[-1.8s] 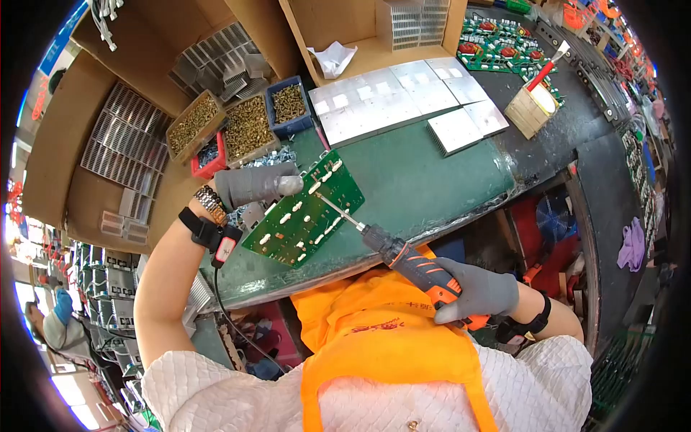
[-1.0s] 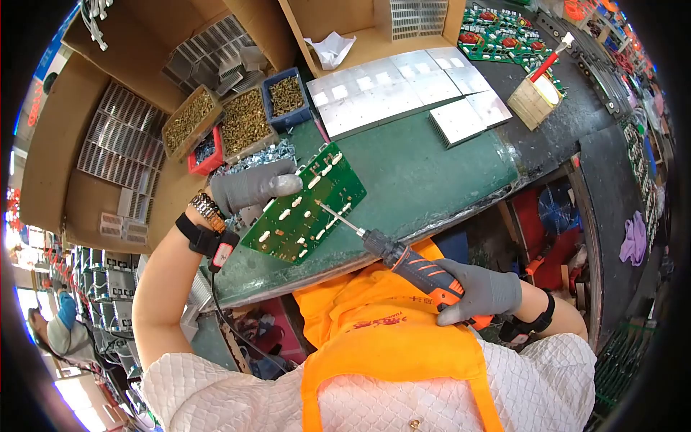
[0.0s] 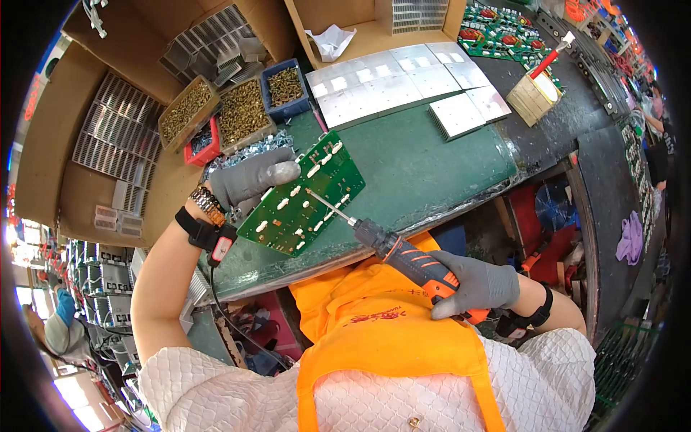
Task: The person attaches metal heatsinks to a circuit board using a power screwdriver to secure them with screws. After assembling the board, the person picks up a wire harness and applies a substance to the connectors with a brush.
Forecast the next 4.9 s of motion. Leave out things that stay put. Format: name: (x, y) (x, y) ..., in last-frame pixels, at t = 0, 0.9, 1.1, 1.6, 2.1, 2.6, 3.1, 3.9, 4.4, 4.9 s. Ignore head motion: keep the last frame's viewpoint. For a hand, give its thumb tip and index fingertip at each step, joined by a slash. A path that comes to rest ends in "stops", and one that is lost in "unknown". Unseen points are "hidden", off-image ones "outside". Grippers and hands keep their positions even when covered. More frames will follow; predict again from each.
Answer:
orange and gray power screwdriver: (415, 265) (404, 269) (403, 269) (399, 268) (443, 259) (444, 251) (420, 258) (391, 256) (400, 265) (403, 274)
brass screw: hidden hidden hidden hidden hidden hidden hidden (228, 149) (236, 167) (246, 188)
left hand: (297, 172)/(295, 178) (297, 170)/(298, 175) (300, 167)/(300, 175) (299, 170)/(301, 176) (255, 118)/(257, 101) (246, 120)/(242, 117) (229, 112)/(227, 107) (209, 138)/(211, 119) (219, 156)/(227, 121) (231, 175)/(235, 146)
right hand: (434, 314)/(421, 271) (426, 334)/(422, 299) (427, 334)/(422, 299) (423, 331)/(415, 298) (470, 331)/(449, 282) (466, 322)/(442, 264) (446, 332)/(425, 272) (416, 339)/(400, 255) (432, 342)/(401, 269) (427, 349)/(407, 275)

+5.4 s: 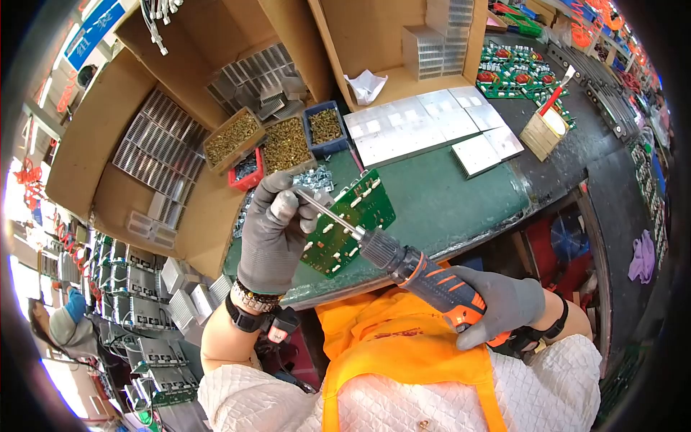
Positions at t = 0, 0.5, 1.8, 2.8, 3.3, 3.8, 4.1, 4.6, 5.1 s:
orange and gray power screwdriver: (431, 283) (431, 284) (425, 301) (395, 317) (442, 310) (458, 266) (448, 255) (418, 261) (408, 272)
green circuit board: (344, 227) (344, 227) (343, 228) (342, 226) (327, 237) stops
brass screw: (297, 191) (300, 195) (330, 241) (323, 238) hidden hidden hidden hidden hidden
brass screw: hidden hidden hidden hidden hidden hidden hidden (286, 171) (287, 196)
left hand: (286, 197)/(288, 180) (284, 191)/(290, 174) (325, 220)/(319, 179) (327, 218)/(334, 204) (306, 226)/(305, 225) (290, 155)/(291, 149) (285, 152)/(280, 146) (281, 175)/(284, 168) (285, 198)/(286, 191)
right hand: (457, 349)/(435, 293) (455, 347)/(434, 287) (439, 347)/(433, 311) (402, 371)/(401, 347) (463, 369)/(448, 339) (474, 322)/(456, 279) (466, 309)/(446, 261) (440, 319)/(424, 264) (431, 333)/(414, 274)

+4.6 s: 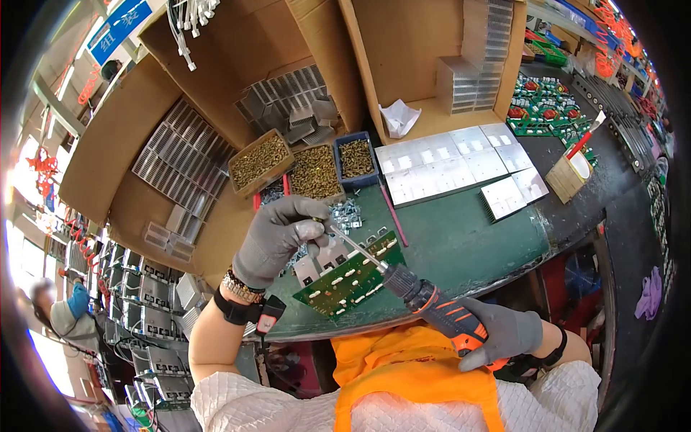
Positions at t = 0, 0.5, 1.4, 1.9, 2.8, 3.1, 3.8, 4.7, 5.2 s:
orange and gray power screwdriver: (443, 313) (433, 323) (449, 301) (466, 302) (473, 325) (463, 328) (459, 327) (464, 324) (465, 324)
green circuit board: (351, 276) (351, 276) (351, 276) (351, 276) (351, 276) (351, 276) (364, 274) stops
small aluminum heatsink: hidden hidden hidden (174, 250) (360, 209) (365, 220) (388, 227) (380, 225) (380, 224)
brass screw: (323, 221) (323, 246) (363, 208) (388, 207) (404, 240) (393, 255) (390, 253) (398, 251) (401, 249)
left hand: (318, 226)/(321, 216) (320, 249)/(322, 240) (199, 290)/(185, 287) (191, 261)/(184, 248) (352, 196)/(350, 167) (360, 215)/(377, 185) (395, 230)/(392, 224) (395, 240)/(387, 226) (393, 243)/(387, 224)
right hand: (458, 369)/(447, 314) (448, 381)/(437, 323) (463, 352)/(448, 306) (476, 356)/(462, 308) (477, 370)/(473, 333) (470, 367)/(464, 339) (466, 366)/(458, 336) (471, 365)/(464, 333) (470, 365)/(465, 332)

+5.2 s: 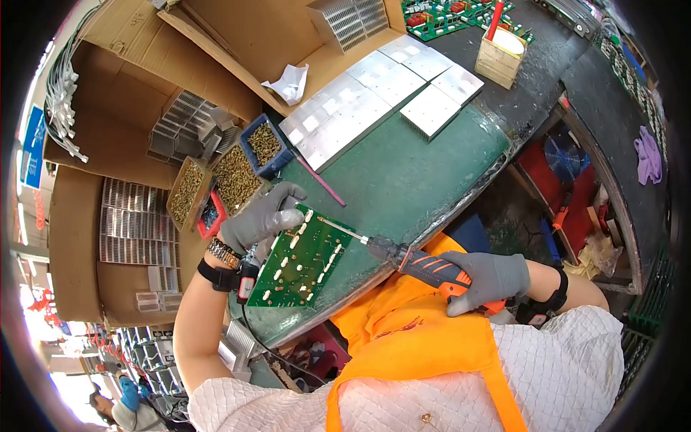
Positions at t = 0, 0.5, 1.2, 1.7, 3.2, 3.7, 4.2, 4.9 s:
orange and gray power screwdriver: (430, 270) (430, 266) (428, 267) (423, 271) (422, 272) (419, 273) (417, 271) (446, 273)
left hand: (303, 219)/(303, 197) (304, 219)/(304, 199) (304, 221)/(304, 201) (303, 219)/(301, 200) (303, 219)/(302, 197) (301, 216)/(302, 199) (300, 214)/(305, 201) (252, 181)/(250, 166)
right hand: (449, 316)/(438, 276) (450, 314)/(437, 274) (452, 316)/(443, 281) (444, 327)/(442, 290) (441, 330)/(439, 292) (435, 331)/(442, 293) (436, 325)/(439, 294) (473, 325)/(451, 286)

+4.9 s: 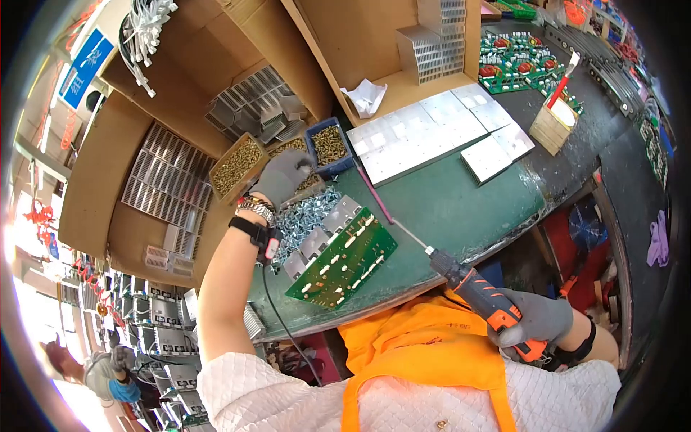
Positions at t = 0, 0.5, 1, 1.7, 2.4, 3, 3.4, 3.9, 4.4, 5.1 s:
orange and gray power screwdriver: (480, 298) (476, 299) (477, 301) (453, 290) (448, 296) (453, 298) (461, 305) (453, 307) (449, 304) (434, 318)
brass screw: hidden hidden hidden hidden (322, 212) (329, 219) (342, 233) (354, 253) stops
left hand: (317, 175)/(316, 161) (300, 181)/(300, 178) (289, 180)/(289, 178) (295, 172)/(304, 180) (309, 207)/(317, 194) (320, 215)/(325, 210) (330, 227)/(339, 225) (338, 244)/(335, 208) (342, 244)/(351, 213) (347, 241)/(351, 211)
right hand: (497, 346)/(480, 312) (491, 347)/(474, 308) (489, 351)/(477, 310) (468, 350)/(454, 293) (464, 355)/(448, 294) (469, 356)/(453, 297) (482, 359)/(460, 310) (467, 353)/(460, 313) (461, 350)/(457, 312) (443, 366)/(446, 342)

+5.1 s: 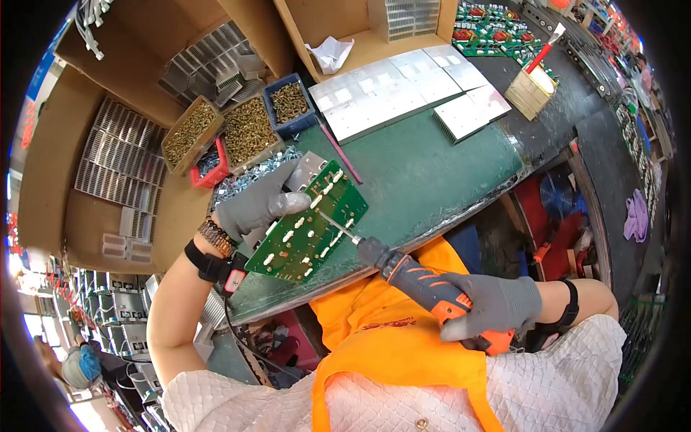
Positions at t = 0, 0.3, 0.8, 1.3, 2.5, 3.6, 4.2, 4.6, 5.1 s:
orange and gray power screwdriver: (423, 286) (472, 271) (478, 229) (474, 234) (431, 269) (446, 300) (448, 299) (434, 300) (428, 300)
green circuit board: (309, 226) (308, 227) (336, 231) (337, 217) (337, 217) (337, 217) (335, 210) stops
small aluminum heatsink: (307, 172) (307, 172) (363, 219) (368, 199) stops
left hand: (314, 199)/(316, 168) (294, 211)/(286, 216) (336, 256)/(323, 237) (259, 170)/(260, 164) (292, 178)/(295, 176) (352, 233)/(350, 221) (350, 243)/(338, 212) (337, 252)/(337, 213) (340, 248)/(336, 211)
right hand: (442, 342)/(437, 313) (497, 317)/(473, 279) (509, 244)/(472, 239) (503, 258)/(471, 241) (449, 325)/(431, 262) (463, 349)/(445, 298) (456, 336)/(448, 298) (446, 336)/(435, 300) (439, 336)/(427, 303)

